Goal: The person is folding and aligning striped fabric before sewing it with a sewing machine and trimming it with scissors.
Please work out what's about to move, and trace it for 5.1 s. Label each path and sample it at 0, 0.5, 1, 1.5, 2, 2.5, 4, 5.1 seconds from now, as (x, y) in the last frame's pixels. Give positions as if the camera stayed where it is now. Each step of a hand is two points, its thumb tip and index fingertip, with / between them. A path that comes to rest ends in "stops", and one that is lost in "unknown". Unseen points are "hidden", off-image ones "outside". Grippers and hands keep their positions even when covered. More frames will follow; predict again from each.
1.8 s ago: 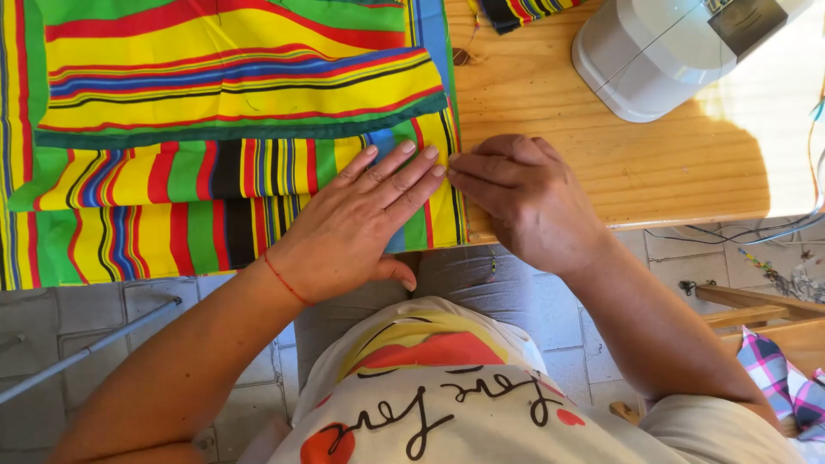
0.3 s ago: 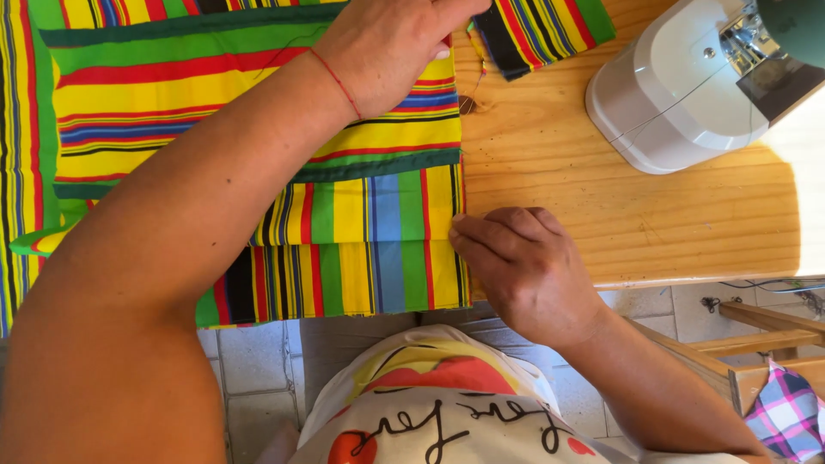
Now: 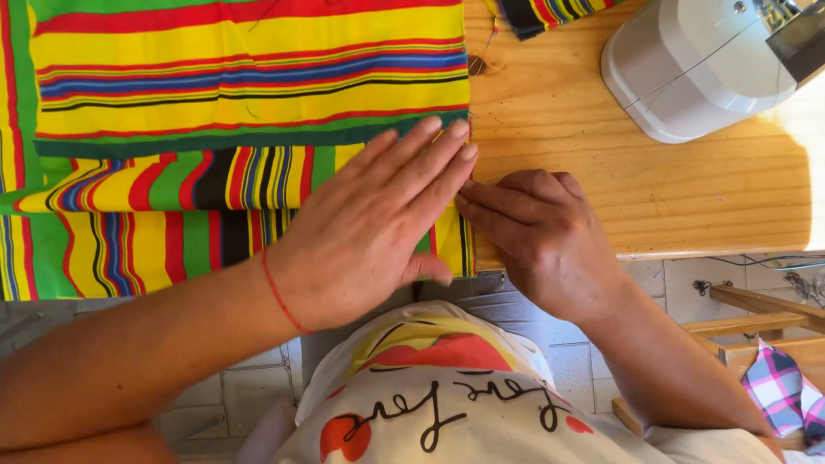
large striped fabric with green trim: (245, 103) (224, 134) (222, 137) (214, 140) (202, 109) (193, 133) (243, 110) (229, 103)
left hand: (448, 280)/(474, 153) (429, 322)/(445, 195) (430, 326)/(462, 218) (425, 329)/(446, 209) (424, 335)/(439, 198) (286, 312)/(243, 183) outside outside
right hand: (489, 215)/(460, 202) (501, 231)/(457, 209) (475, 208)/(476, 207) (459, 220)/(442, 221) (489, 227)/(466, 211) (473, 288)/(434, 222) outside outside

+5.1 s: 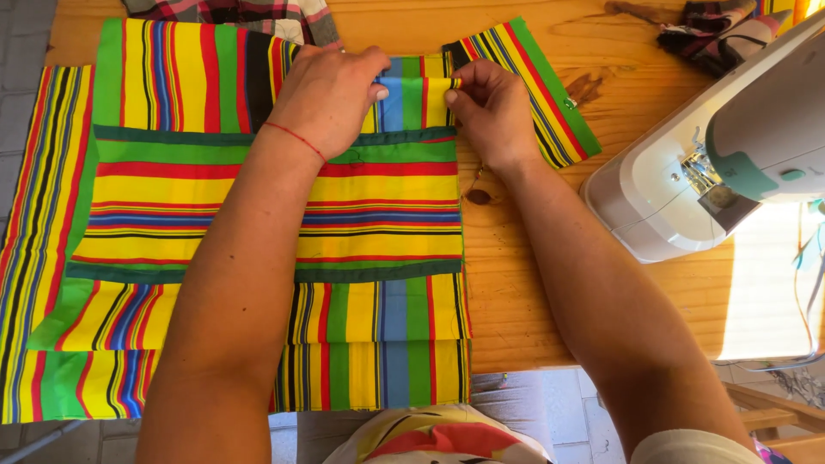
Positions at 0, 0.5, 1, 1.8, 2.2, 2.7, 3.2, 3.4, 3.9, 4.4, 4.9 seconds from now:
large striped fabric with green trim: (271, 226) (277, 223) (292, 234) (285, 229) (276, 228) (270, 230) (258, 228) stops
left hand: (382, 89)/(373, 76) (342, 85)/(327, 70) (127, 80)/(107, 72) (99, 105)/(103, 104) (88, 83)/(65, 62) (94, 100)/(94, 86) (389, 48)/(390, 56) (438, 81)/(426, 87) (428, 88)/(419, 87) (430, 94)/(426, 81) (424, 94)/(413, 89)
right hand: (447, 91)/(450, 90) (450, 93)/(452, 98) (457, 95)/(462, 86) (454, 97)/(457, 88) (454, 80)/(446, 88) (449, 90)/(444, 81) (450, 96)/(443, 101) (451, 98)/(451, 85) (469, 116)/(468, 98) (474, 168)/(479, 148) (475, 161)/(478, 150)

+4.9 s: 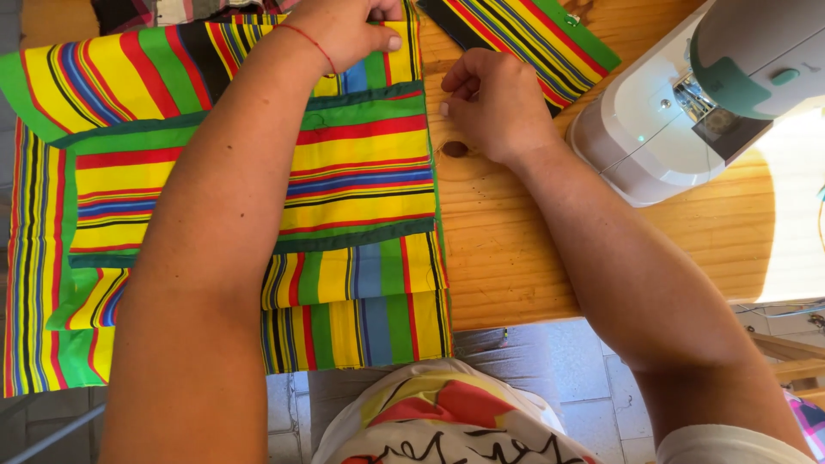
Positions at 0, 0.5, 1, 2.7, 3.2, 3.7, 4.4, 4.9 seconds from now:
large striped fabric with green trim: (245, 200) (262, 196) (250, 201) hidden (235, 219) (233, 204) (228, 201) (242, 197)
left hand: (396, 40)/(383, 36) (388, 34)/(398, 16) (400, 43)/(412, 27) unknown
right hand: (448, 107)/(449, 94) (436, 102)/(438, 93) (426, 111)/(437, 110) unknown

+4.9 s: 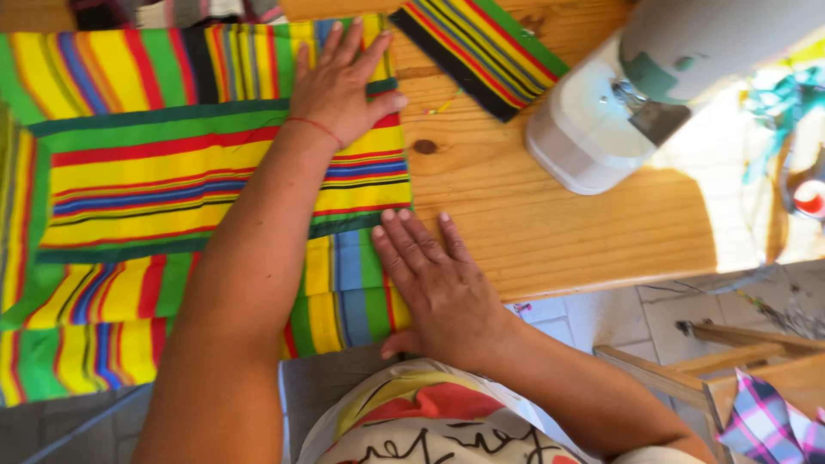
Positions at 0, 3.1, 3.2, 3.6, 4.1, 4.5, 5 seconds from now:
large striped fabric with green trim: (219, 193) (208, 196) (214, 193) (208, 237) (207, 244) (213, 243) (222, 233)
right hand: (388, 357)/(378, 235) (442, 326)/(386, 261) (442, 332)/(386, 261) (449, 341)/(416, 257) (425, 310)/(406, 280) (413, 290)/(400, 281) (440, 280)/(423, 278)

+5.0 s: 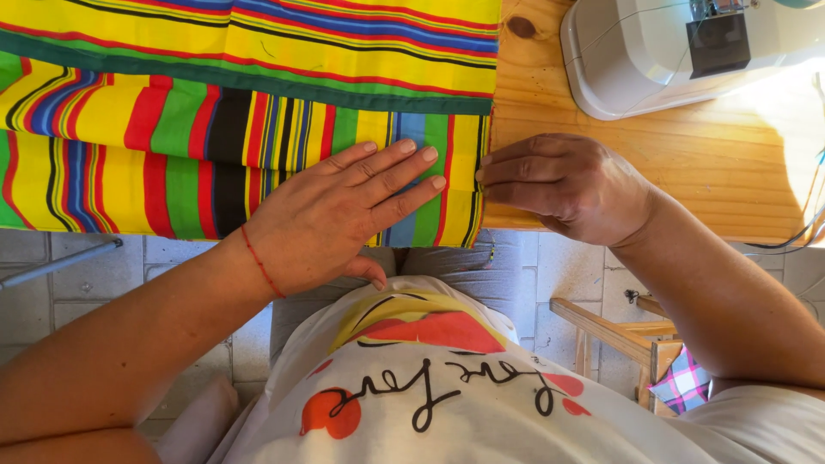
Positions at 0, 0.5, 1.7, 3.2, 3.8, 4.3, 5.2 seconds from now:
large striped fabric with green trim: (245, 77) (207, 22) (256, 57) (275, 45) (227, 39) (232, 31) (250, 32)
left hand: (382, 291)/(441, 180) (437, 4)/outside outside outside outside outside outside
right hand: (512, 198)/(486, 193) outside outside outside outside outside (435, 30)/outside

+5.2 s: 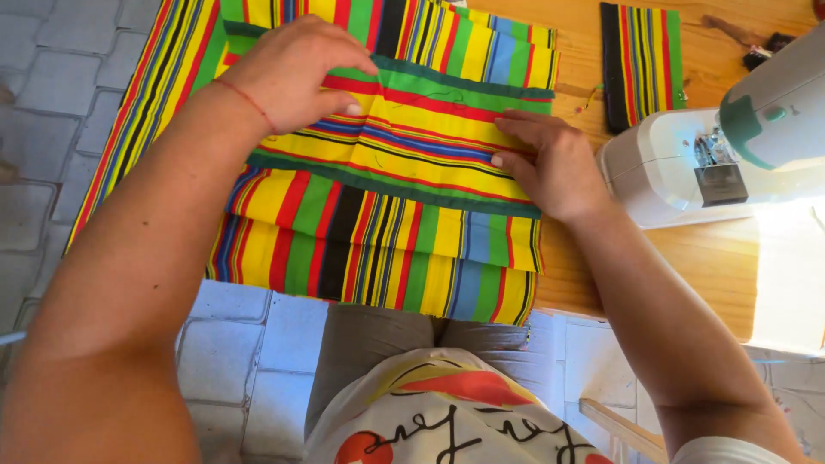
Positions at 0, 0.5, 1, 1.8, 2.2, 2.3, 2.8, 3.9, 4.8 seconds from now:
left hand: (361, 107)/(373, 66) (333, 133)/(345, 93) (224, 96)/(214, 75) (222, 77)/(208, 101) (219, 147)/(208, 114) (217, 144)/(206, 104) (206, 140)/(206, 103) (235, 67)/(231, 50) (353, 145)/(374, 107)
right hand: (494, 158)/(498, 119) (486, 159)/(490, 130) (491, 156)/(492, 132) (492, 156)/(493, 130) (492, 157)/(493, 132) (492, 157)/(492, 133) (495, 156)/(491, 132) (498, 153)/(494, 127) (503, 159)/(507, 135)

